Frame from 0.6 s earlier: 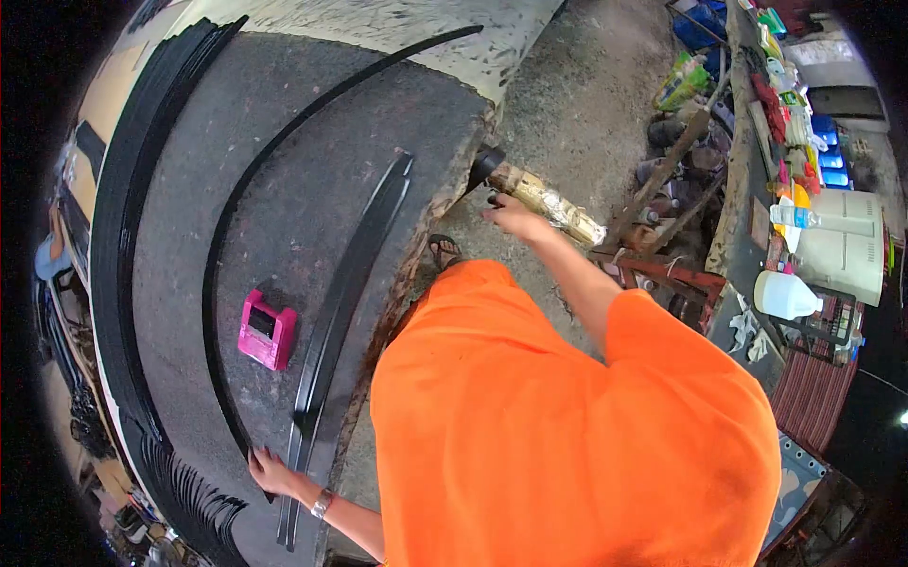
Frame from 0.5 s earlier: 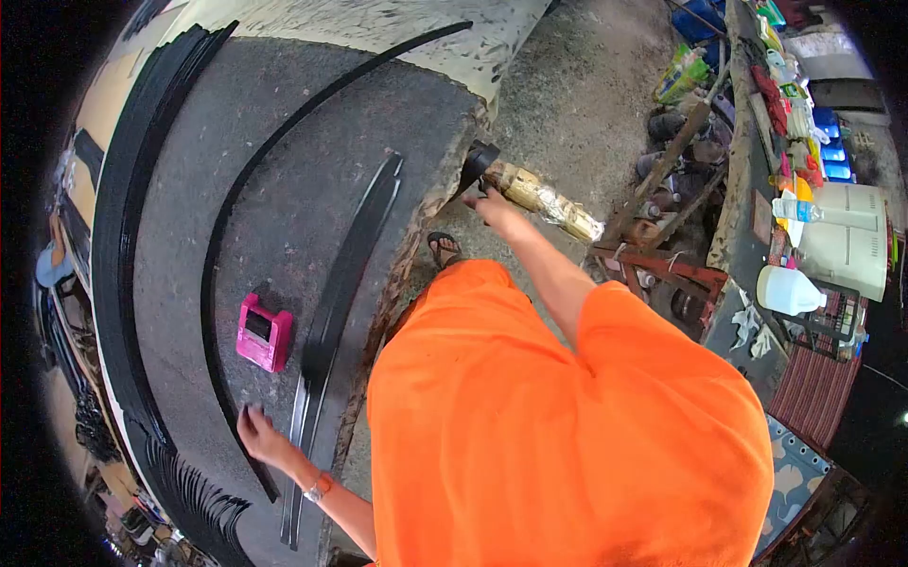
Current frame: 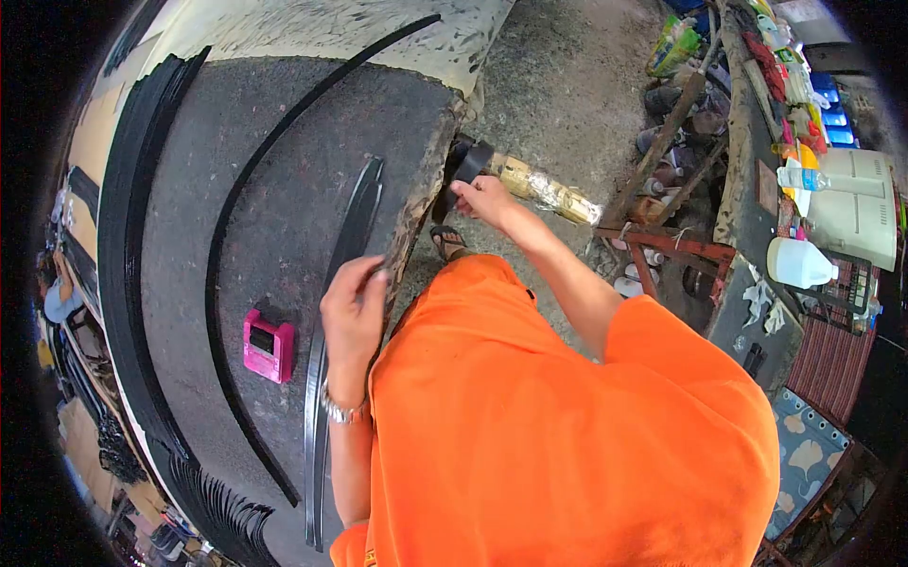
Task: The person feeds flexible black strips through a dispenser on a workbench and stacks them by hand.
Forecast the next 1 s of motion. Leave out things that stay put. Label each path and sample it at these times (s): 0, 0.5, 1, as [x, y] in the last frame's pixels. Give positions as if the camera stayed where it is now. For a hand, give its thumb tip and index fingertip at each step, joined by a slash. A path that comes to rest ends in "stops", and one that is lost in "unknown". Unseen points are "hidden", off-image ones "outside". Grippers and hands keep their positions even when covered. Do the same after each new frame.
flexible black strip: [464, 173] [441, 204] [411, 229]
left hand: [379, 277]/[377, 261] [384, 309]/[383, 279] [354, 362]/[350, 334]
right hand: [449, 185]/[459, 200] [491, 131]/[487, 123] [482, 104]/[502, 81]

